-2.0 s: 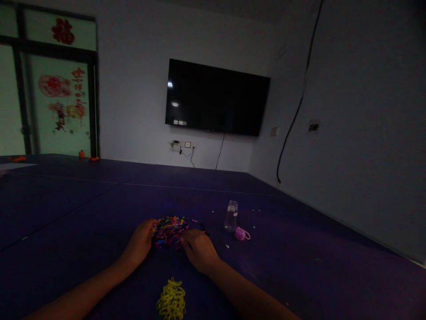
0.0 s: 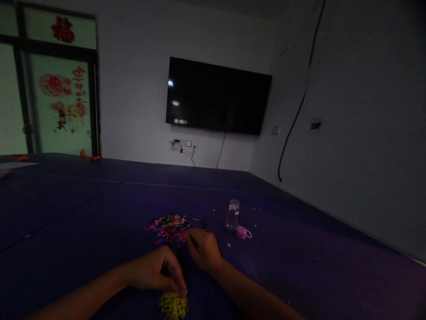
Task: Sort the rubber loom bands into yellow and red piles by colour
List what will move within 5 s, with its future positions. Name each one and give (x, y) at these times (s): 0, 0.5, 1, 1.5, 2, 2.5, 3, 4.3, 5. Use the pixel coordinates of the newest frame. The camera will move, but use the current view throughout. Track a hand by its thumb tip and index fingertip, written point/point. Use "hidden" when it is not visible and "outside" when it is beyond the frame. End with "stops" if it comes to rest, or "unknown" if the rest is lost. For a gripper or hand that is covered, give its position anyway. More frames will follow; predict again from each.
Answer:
yellow loom band: hidden hidden hidden hidden hidden hidden (157, 223) (163, 225) (171, 232)
left hand: (184, 295)/(187, 296) (157, 227)/(163, 227) (159, 232)/(166, 232) (158, 231)/(165, 232) (155, 228)/(160, 228) (155, 226)/(155, 230) (157, 223)/(158, 232) (162, 226)/(168, 228) (170, 234)/(175, 239)
right hand: (187, 236)/(182, 240) (184, 241)/(181, 245) (183, 241)/(182, 246) (183, 243)/(182, 248) (183, 243)/(182, 247) (184, 243)/(182, 248) (183, 243)/(182, 248) (183, 243)/(181, 248) (181, 246)/(171, 238)

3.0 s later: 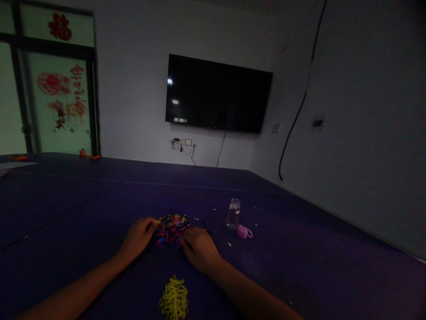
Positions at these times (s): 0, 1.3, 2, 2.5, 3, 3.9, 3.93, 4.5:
yellow loom band: (157, 222) (164, 224) (171, 231) (173, 237) (176, 245) hidden hidden hidden
left hand: (158, 223)/(158, 231) (163, 226)/(169, 227) (171, 234)/(176, 238) (171, 240)/(175, 244) (174, 249)/(177, 252) (162, 233)/(168, 235) (162, 233)/(167, 235) (153, 231)/(163, 230)
right hand: (183, 242)/(183, 248) (184, 242)/(182, 247) (181, 246)/(171, 237) (177, 248)/(172, 244) (179, 247)/(177, 252) (183, 242)/(185, 248) (184, 239)/(186, 244) (184, 242)/(179, 237)

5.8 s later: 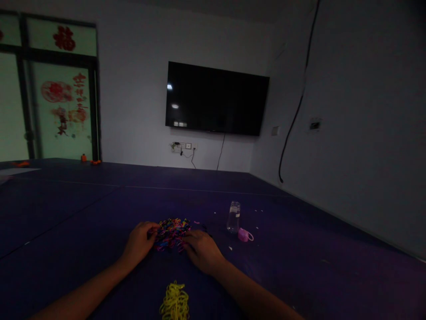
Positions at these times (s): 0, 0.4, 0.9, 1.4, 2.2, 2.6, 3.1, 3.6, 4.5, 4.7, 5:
yellow loom band: hidden hidden hidden hidden hidden (174, 241) (182, 285) hidden hidden hidden hidden
left hand: (154, 233)/(161, 230) (157, 235)/(163, 233) (157, 230)/(163, 227) (156, 231)/(162, 225) (154, 227)/(162, 220) (167, 244)/(176, 239) (181, 280)/(182, 279) (163, 235)/(170, 233) (164, 237)/(170, 234) (166, 237)/(172, 230) (169, 243)/(176, 233)

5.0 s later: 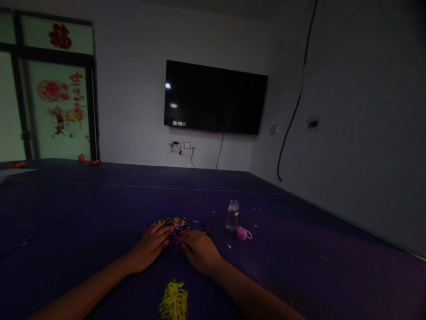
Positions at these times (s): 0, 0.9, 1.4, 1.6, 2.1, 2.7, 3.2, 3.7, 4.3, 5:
yellow loom band: hidden hidden hidden hidden hidden hidden hidden hidden (164, 234) (182, 286)
left hand: (168, 242)/(176, 232) (168, 237)/(176, 235) (166, 241)/(176, 239) (166, 241)/(177, 239) (163, 231)/(170, 229) (159, 230)/(163, 228) (162, 232)/(167, 236) (165, 237)/(169, 242) (163, 234)/(168, 238) (178, 283)/(181, 291)

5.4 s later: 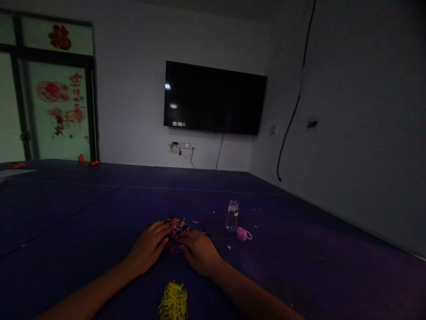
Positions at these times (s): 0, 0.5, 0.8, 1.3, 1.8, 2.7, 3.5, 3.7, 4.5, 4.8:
left hand: (166, 240)/(174, 234) (168, 245)/(177, 235) (168, 244)/(177, 237) (168, 244)/(176, 238) (163, 234)/(171, 232) (165, 239)/(172, 234) (163, 238)/(170, 235) (161, 236)/(169, 235) (157, 230)/(159, 229) (155, 232)/(155, 232)

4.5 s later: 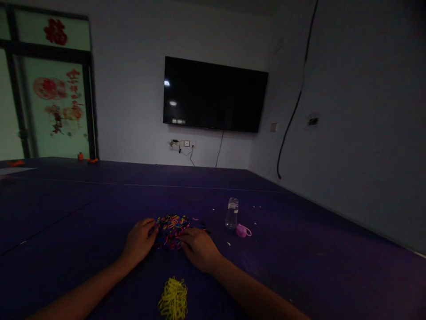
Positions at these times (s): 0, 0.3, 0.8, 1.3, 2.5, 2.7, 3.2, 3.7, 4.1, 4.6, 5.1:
yellow loom band: hidden hidden hidden hidden hidden hidden hidden hidden (165, 233) (164, 232) (177, 280)
left hand: (156, 228)/(159, 226) (154, 229)/(155, 230) (164, 235)/(171, 232) (164, 233)/(171, 232) (165, 235)/(175, 227) (166, 240)/(176, 234) (167, 241)/(176, 237) (165, 234)/(172, 230) (163, 233)/(167, 236) (163, 232)/(168, 234) (174, 277)/(182, 278)

